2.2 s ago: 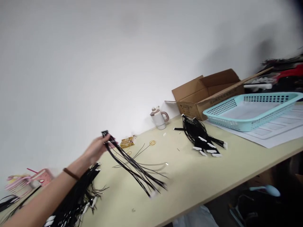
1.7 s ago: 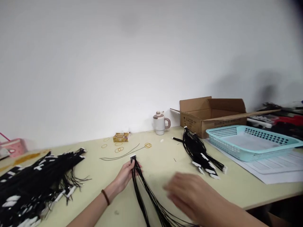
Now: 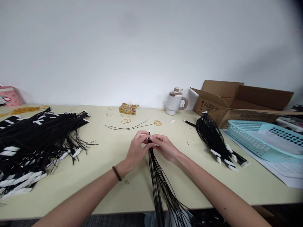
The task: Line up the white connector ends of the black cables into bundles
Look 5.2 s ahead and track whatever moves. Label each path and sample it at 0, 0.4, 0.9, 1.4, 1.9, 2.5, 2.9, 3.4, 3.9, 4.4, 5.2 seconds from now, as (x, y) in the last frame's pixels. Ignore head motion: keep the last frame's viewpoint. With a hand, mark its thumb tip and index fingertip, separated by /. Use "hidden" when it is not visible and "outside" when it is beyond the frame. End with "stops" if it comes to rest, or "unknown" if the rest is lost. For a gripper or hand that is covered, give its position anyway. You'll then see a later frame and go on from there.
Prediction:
black cable bundle with white connectors: (156, 173) (156, 170) (157, 170) (157, 171) (159, 174) (160, 175) (162, 177) (168, 176) (168, 174) (136, 134) (137, 127)
left hand: (154, 144)/(154, 139) (146, 134)/(147, 135) (146, 135)/(149, 137) (146, 136)/(147, 137) (148, 136)/(147, 135) (148, 134)/(149, 135) (147, 137)/(147, 137) (151, 140)/(148, 137) (155, 147)/(155, 143) (118, 122)/(118, 121) (112, 125)/(121, 115)
right hand: (151, 138)/(149, 141) (151, 140)/(149, 142) (151, 139)/(149, 141) (149, 140)/(148, 142) (151, 139)/(150, 141) (152, 139)/(152, 142) (150, 139)/(152, 142) (150, 142)/(153, 140) (153, 139)/(156, 139) (161, 137)/(156, 134) (178, 121)/(179, 122)

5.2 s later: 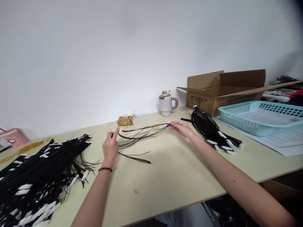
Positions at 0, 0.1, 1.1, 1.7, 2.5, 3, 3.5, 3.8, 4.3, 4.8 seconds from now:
black cable bundle with white connectors: (135, 137) (134, 141) (122, 148) (137, 157) (153, 171) (155, 169) (156, 171) (155, 174) stops
left hand: (113, 142)/(119, 130) (115, 142)/(121, 131) (114, 130)/(121, 134) (136, 143)/(134, 142) (156, 147)/(156, 154) (156, 149)/(156, 147) (153, 144)/(150, 131) (151, 145)/(154, 142) (150, 144)/(150, 152) (151, 146)/(149, 153)
right hand: (171, 122)/(172, 122) (175, 118)/(175, 121) (173, 118)/(174, 126) (175, 115)/(175, 124) (154, 132)/(152, 142) (156, 133)/(157, 141) (152, 139)/(156, 147) (149, 144)/(155, 149) (151, 141)/(155, 149) (151, 141)/(155, 150)

